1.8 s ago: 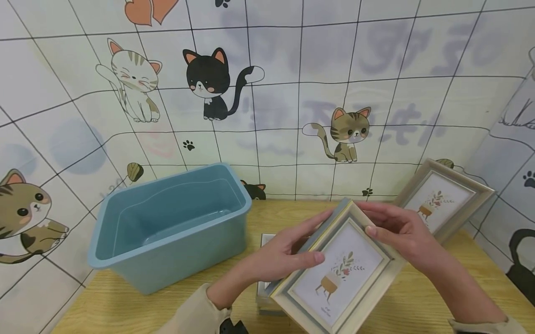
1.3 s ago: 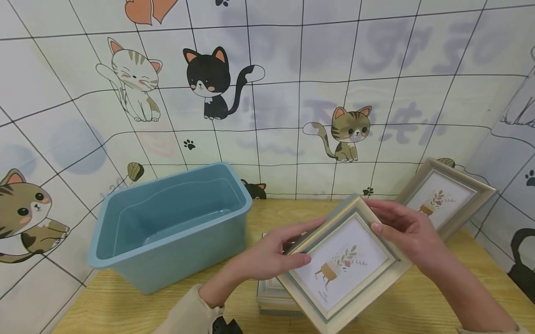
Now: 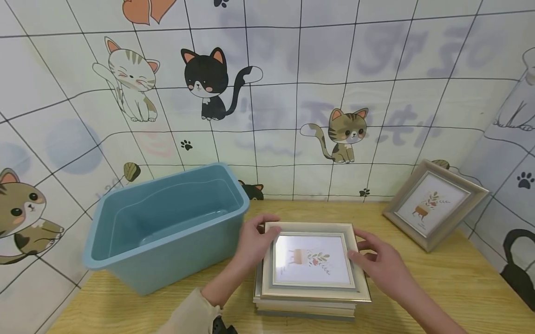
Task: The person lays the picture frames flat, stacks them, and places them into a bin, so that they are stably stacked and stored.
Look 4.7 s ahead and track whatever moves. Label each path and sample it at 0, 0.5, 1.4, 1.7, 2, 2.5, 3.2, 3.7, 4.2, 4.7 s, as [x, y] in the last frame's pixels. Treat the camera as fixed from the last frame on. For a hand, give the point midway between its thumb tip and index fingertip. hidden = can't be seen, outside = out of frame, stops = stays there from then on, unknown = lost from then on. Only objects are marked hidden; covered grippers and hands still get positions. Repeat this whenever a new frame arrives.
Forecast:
right hand: [353, 241] [344, 249] [343, 250] [344, 251] [344, 251] [348, 248] [445, 174] [461, 168] [463, 176] [474, 180]

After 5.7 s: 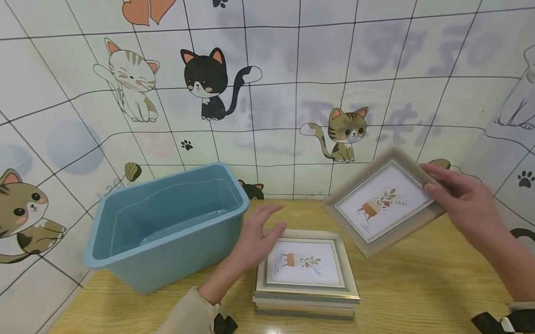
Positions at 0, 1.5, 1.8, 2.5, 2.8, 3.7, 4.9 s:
taupe picture frame with silver trim: [386, 201] [313, 252] [316, 253] [322, 239] [318, 238] [306, 252] [305, 255]
left hand: [288, 214] [301, 216] [301, 219] [286, 225] [281, 220] [283, 218] [283, 222]
right hand: [429, 176] [352, 208] [355, 208] [365, 206] [363, 213] [351, 254] [350, 252]

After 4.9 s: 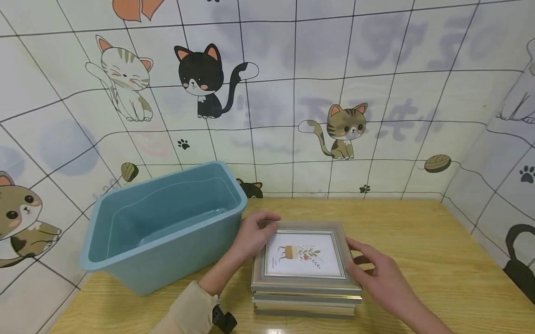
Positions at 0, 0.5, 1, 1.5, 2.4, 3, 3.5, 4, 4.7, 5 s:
left hand: [281, 222] [282, 222] [283, 219] [290, 214] [258, 197] [201, 201] [162, 211] [124, 215] [108, 223] [114, 218]
right hand: [349, 252] [349, 253] [351, 251] [367, 224] [350, 193] [311, 185] [277, 188] [253, 181] [238, 188] [243, 186]

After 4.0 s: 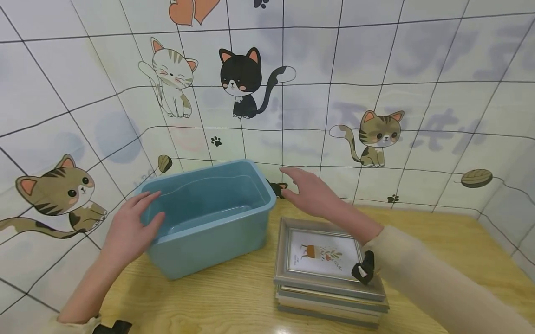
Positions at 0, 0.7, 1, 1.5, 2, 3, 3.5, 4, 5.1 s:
blue plastic bin: [205, 218] [206, 217] [211, 213] [227, 208] [245, 203] [277, 197] [301, 197] [318, 198] [320, 195]
left hand: [165, 203] [149, 210] [154, 205] [171, 197] [190, 188] [225, 177] [248, 175] unknown
right hand: [284, 181] [269, 187] [273, 185] [285, 180] [301, 180] [335, 184] [361, 186] [382, 189] [382, 258]

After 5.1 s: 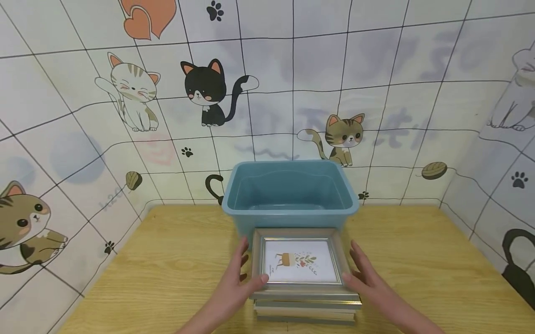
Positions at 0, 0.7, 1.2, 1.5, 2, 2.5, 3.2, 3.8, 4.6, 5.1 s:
cream picture frame with gold and blue trim: [307, 301] [307, 301] [307, 301] [306, 301] [306, 302] [308, 305] [306, 316] [312, 315] [312, 256] [302, 212]
taupe picture frame with silver trim: [300, 261] [300, 261] [300, 261] [300, 260] [300, 262] [304, 263] [305, 269] [309, 260] [306, 201] [297, 167]
stack of picture frames: [305, 313] [305, 313] [305, 313] [306, 313] [305, 313] [306, 315] [305, 325] [310, 328] [308, 275] [299, 235]
left hand: [259, 253] [263, 259] [263, 259] [264, 259] [265, 259] [267, 260] [266, 266] [265, 258] [258, 202] [255, 165]
right hand: [353, 256] [343, 257] [343, 258] [345, 258] [345, 258] [350, 262] [350, 271] [361, 260] [367, 201] [352, 161]

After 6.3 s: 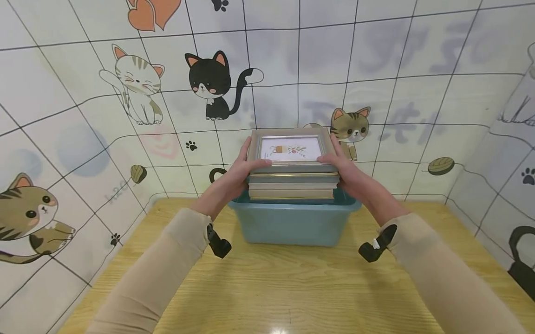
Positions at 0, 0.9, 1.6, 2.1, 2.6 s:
taupe picture frame with silver trim: [291, 149] [291, 157] stops
left hand: [263, 148] [266, 157] stops
right hand: [331, 144] [327, 154] stops

